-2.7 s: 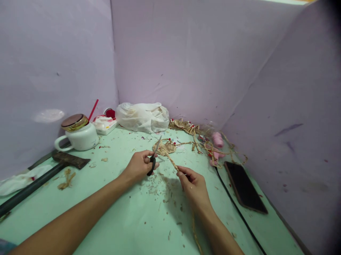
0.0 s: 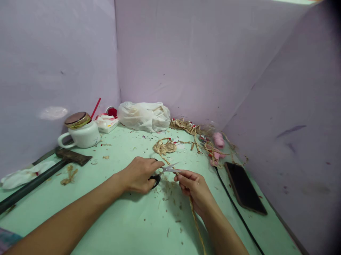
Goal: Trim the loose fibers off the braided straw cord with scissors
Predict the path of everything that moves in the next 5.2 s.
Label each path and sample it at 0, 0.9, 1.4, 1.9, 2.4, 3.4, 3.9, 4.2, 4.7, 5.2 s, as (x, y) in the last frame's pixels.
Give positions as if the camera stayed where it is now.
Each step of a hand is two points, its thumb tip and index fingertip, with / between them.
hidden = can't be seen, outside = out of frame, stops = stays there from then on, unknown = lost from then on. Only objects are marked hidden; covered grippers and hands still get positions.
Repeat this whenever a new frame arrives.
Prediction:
black-handled scissors: (161, 172) (160, 174) (149, 152) (159, 151) (157, 152) (165, 172) (163, 173) (162, 173) (153, 151) (163, 151)
braided straw cord: (178, 176) (174, 178) (173, 175) (169, 176) (170, 179) (178, 174) (176, 176) (176, 176) (173, 177) (170, 174)
left hand: (152, 179)/(164, 167) (148, 180)/(161, 176) (156, 158)/(153, 154) (165, 161)/(162, 152) (165, 160)/(161, 152) (156, 181)/(168, 167) (151, 181)/(164, 173) (150, 179)/(158, 178) (161, 157)/(157, 152) (169, 160)/(166, 149)
right hand: (176, 176)/(172, 172) (173, 182)/(170, 179) (173, 178)/(172, 177) (168, 176)/(167, 180) (170, 179)/(167, 177) (175, 176)/(174, 170) (174, 178)/(172, 175) (174, 178)/(173, 177) (172, 180)/(171, 178) (170, 174)/(168, 180)

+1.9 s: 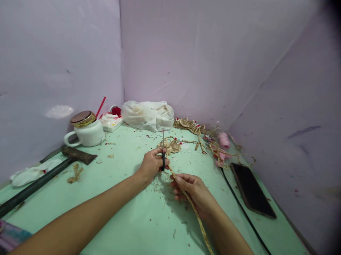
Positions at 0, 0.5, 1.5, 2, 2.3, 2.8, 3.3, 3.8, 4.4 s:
black-handled scissors: (164, 151) (162, 151) (170, 173) (168, 173) (167, 173) (158, 151) (168, 151) (166, 149) (165, 148)
braided straw cord: (175, 176) (176, 179) (184, 175) (182, 176) (182, 176) (179, 178) (176, 175) (175, 177) (173, 177)
left hand: (171, 161)/(167, 152) (171, 160)/(166, 152) (161, 181)/(173, 167) (156, 181)/(169, 173) (156, 179)/(163, 178) (166, 157)/(162, 152) (174, 160)/(171, 149) (174, 158)/(168, 149) (173, 152)/(170, 145)
right hand: (174, 177)/(172, 180) (177, 180)/(172, 178) (181, 176)/(179, 171) (180, 179)/(177, 176) (180, 179)/(178, 177) (178, 180)/(176, 178) (177, 175)/(174, 181) (173, 180)/(171, 182) (171, 180)/(170, 178)

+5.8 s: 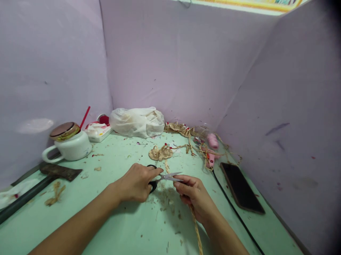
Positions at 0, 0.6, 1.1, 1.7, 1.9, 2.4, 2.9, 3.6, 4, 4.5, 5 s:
black-handled scissors: (160, 177) (151, 157) (149, 160) (137, 145) (145, 146) (145, 147) (142, 147) (160, 177) (159, 174) (158, 166) (155, 164)
braided straw cord: (173, 181) (175, 178) (170, 184) (164, 186) (162, 189) (161, 189) (162, 191) (180, 172) (179, 171) (181, 173) (173, 178)
left hand: (147, 185)/(163, 174) (154, 167)/(155, 159) (157, 162)/(154, 159) (146, 145)/(143, 141) (154, 150)/(147, 143) (150, 154)/(147, 146) (146, 153)/(146, 147) (150, 186)/(160, 176) (149, 182)/(156, 176) (149, 178)/(158, 172) (152, 175)/(157, 172)
right hand: (173, 183)/(170, 179) (173, 181)/(171, 176) (169, 187)/(168, 183) (161, 189)/(161, 188) (160, 189)/(160, 187) (159, 193)/(155, 187) (162, 204)/(155, 184) (180, 174)/(178, 169) (179, 173)/(178, 168) (182, 172)/(177, 171) (173, 179)/(168, 177)

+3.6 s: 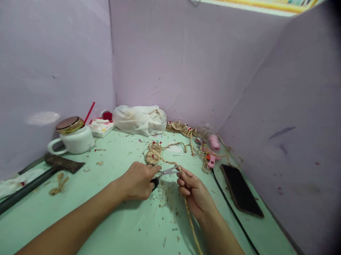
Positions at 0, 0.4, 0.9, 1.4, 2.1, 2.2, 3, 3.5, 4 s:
black-handled scissors: (160, 174) (159, 172) (159, 164) (156, 162) (160, 175) (160, 175) (154, 158) (133, 155) (129, 159)
braided straw cord: (180, 171) (179, 170) (181, 172) (173, 176) (181, 169) (182, 170) (181, 170) (180, 171) (162, 190)
left hand: (150, 183)/(160, 174) (149, 178)/(156, 174) (149, 174)/(158, 170) (152, 172)/(157, 170) (153, 185)/(158, 172) (152, 184)/(155, 175) (151, 168)/(155, 168) (129, 164)/(130, 163) (154, 153)/(157, 156)
right hand: (180, 172)/(178, 167) (179, 171)/(178, 166) (182, 171)/(177, 169) (173, 177)/(168, 175) (183, 171)/(182, 170) (182, 170)/(179, 166) (181, 171)/(177, 167) (180, 172)/(178, 170) (162, 192)/(161, 191)

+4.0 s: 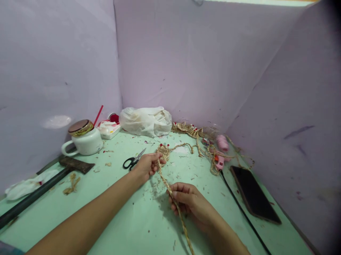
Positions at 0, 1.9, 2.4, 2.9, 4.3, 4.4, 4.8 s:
braided straw cord: (170, 191) (201, 168) (189, 172) (187, 162) (170, 184) (170, 185) (172, 180)
right hand: (171, 194)/(169, 193) (202, 170)/(199, 170) (191, 176)/(189, 177) (190, 166)/(184, 169) (170, 190)/(169, 189) (170, 190)/(169, 190) (171, 177)/(170, 182)

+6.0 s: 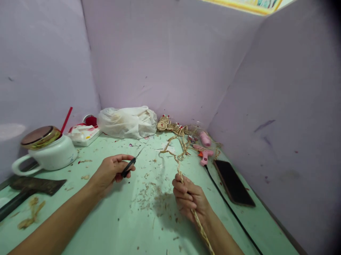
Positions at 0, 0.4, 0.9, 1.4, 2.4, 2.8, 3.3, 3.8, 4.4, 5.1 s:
black-handled scissors: (132, 163) (135, 167) (146, 172) (135, 159) (139, 165) (152, 184) (151, 187) (150, 188) (150, 187) (139, 163)
braided straw cord: (180, 177) (177, 177) (164, 183) (156, 189) (162, 185) (167, 185) (166, 186) (165, 187) (165, 188) (168, 182)
left hand: (134, 164)/(134, 159) (141, 171)/(144, 165) (153, 179)/(152, 168) (145, 168)/(140, 156) (145, 172)/(143, 164) (137, 192)/(154, 174) (136, 196)/(155, 179) (136, 197)/(155, 182) (134, 194)/(154, 183) (138, 173)/(143, 162)
right hand: (181, 180)/(179, 179) (178, 178)/(173, 179) (166, 185)/(160, 188) (158, 189)/(154, 195) (162, 187)/(162, 188) (166, 187)/(164, 186) (166, 187)/(163, 186) (165, 189)/(162, 189) (166, 191)/(162, 189) (168, 183)/(167, 185)

